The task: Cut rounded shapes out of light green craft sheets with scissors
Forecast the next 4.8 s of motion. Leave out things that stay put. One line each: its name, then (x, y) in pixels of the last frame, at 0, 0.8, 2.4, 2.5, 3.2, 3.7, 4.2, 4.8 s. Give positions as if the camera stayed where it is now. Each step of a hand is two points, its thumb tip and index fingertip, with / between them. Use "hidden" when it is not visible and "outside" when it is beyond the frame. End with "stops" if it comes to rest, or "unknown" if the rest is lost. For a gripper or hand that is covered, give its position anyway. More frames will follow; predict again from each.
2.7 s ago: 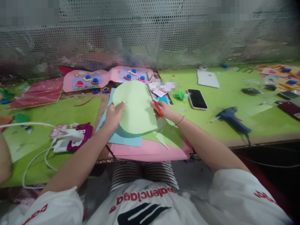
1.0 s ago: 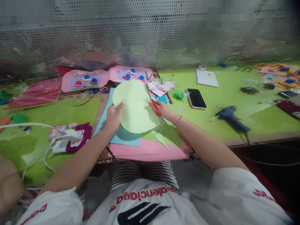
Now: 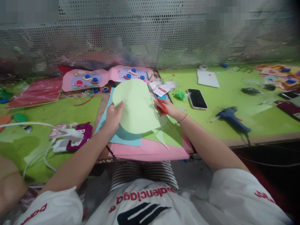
red-handled scissors: (157, 102) (158, 103) (162, 97) (163, 100) (158, 105) (161, 98) (160, 100) (159, 108)
rounded light green sheet: (134, 106) (135, 108) (134, 100) (138, 109) (147, 138) (143, 122) (140, 119) (137, 129)
left hand: (124, 101)/(123, 100) (125, 102)/(125, 102) (121, 100)/(119, 93) unknown
right hand: (152, 98)/(156, 109) (151, 97)/(157, 110) (155, 105)/(158, 103) (158, 110)/(161, 107) (153, 114)/(156, 112) (152, 105)/(159, 102) (157, 104)/(165, 104) (159, 112)/(163, 111)

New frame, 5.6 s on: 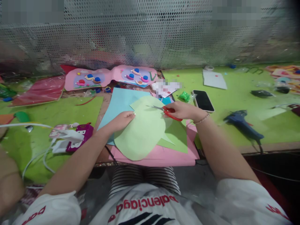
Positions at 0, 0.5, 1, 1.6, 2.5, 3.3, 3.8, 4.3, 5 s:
red-handled scissors: (164, 110) (165, 111) (166, 110) (166, 111) (166, 114) (164, 116) (163, 119) (165, 122) (164, 124)
rounded light green sheet: (140, 133) (139, 131) (139, 131) (139, 131) (138, 135) (138, 138) (139, 142) (139, 146) (138, 148)
left hand: (137, 115)/(133, 121) (137, 115)/(131, 121) (136, 114)/(131, 120) (137, 114)/(130, 120) (139, 117)/(130, 122) (140, 121)/(130, 124) (141, 124)/(131, 127) (143, 128)/(133, 130) (143, 130)/(131, 130)
right hand: (161, 116)/(172, 115) (162, 115)/(172, 115) (164, 116)/(174, 115) (163, 117)/(174, 116) (162, 120)/(173, 119) (160, 122)/(169, 123) (162, 126)/(170, 124) (163, 129)/(173, 126) (162, 131)/(172, 127)

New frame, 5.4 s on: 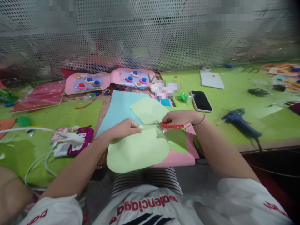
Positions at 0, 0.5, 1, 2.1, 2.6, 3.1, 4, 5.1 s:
red-handled scissors: (163, 125) (163, 123) (160, 112) (162, 105) (175, 91) (170, 95) (162, 113) (164, 114)
rounded light green sheet: (138, 148) (139, 148) (141, 135) (145, 127) (147, 106) (143, 110) (143, 127) (142, 127)
small light green offcut: hidden hidden hidden hidden (114, 96) (86, 106) stops
left hand: (142, 131)/(131, 132) (142, 129)/(130, 130) (140, 121)/(129, 124) (135, 111)/(132, 113) (117, 101)/(113, 103) (124, 102)/(123, 102) (130, 110)/(133, 109) (131, 110)/(132, 109)
right hand: (161, 132)/(171, 128) (161, 130)/(171, 127) (156, 117)/(168, 116) (154, 113)/(160, 109) (162, 97)/(171, 97) (158, 102)/(164, 102) (161, 120)/(164, 116) (162, 120)/(169, 120)

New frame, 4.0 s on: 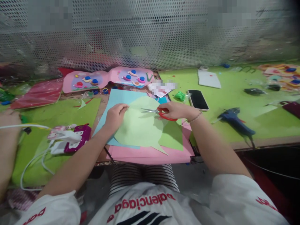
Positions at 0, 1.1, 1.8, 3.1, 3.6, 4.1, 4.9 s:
red-handled scissors: (159, 112) (161, 113) (161, 113) (158, 114) (158, 115) (159, 110) (151, 108)
rounded light green sheet: (140, 125) (139, 126) (139, 126) (141, 131) (141, 132) (142, 129) (143, 132)
left hand: (127, 108)/(130, 108) (128, 108)/(130, 107) (127, 107)/(129, 107) (129, 109)/(131, 108) (129, 109)/(131, 108) (128, 108)/(131, 108) (132, 112)/(134, 112)
right hand: (158, 118)/(161, 115) (158, 118)/(166, 118) (158, 118)/(167, 116) (156, 119)/(161, 117) (156, 120)/(163, 120) (154, 116)/(167, 115) (147, 115)/(152, 112)

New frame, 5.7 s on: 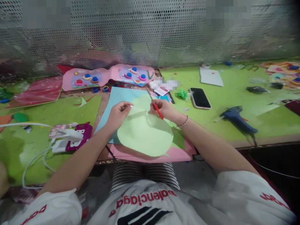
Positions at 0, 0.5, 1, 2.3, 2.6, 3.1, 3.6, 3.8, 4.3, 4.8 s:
red-handled scissors: (155, 106) (171, 90) (167, 92) (162, 97) (167, 97) (165, 99) (165, 100) (166, 101) (168, 97) (166, 100)
rounded light green sheet: (145, 131) (142, 99) (136, 95) (145, 123) (138, 113) stops
left hand: (132, 107)/(132, 106) (131, 105)/(129, 105) (122, 100)/(120, 101) (136, 116)/(134, 115) (126, 106)/(126, 107) stops
right hand: (147, 114)/(153, 110) (159, 95)/(165, 95) (156, 97)/(161, 97) (154, 105)/(156, 102) (161, 100)/(169, 100) (160, 104)/(167, 104) (158, 104)/(168, 105) (159, 106)/(169, 105) (161, 100)/(172, 102) (159, 104)/(170, 105)

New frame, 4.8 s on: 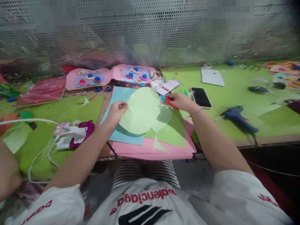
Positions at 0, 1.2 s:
red-handled scissors: (167, 99) (175, 90)
rounded light green sheet: (139, 111) (139, 99)
left hand: (129, 105)/(127, 105) (125, 102)/(122, 101)
right hand: (160, 103)/(171, 104) (167, 87)/(169, 95)

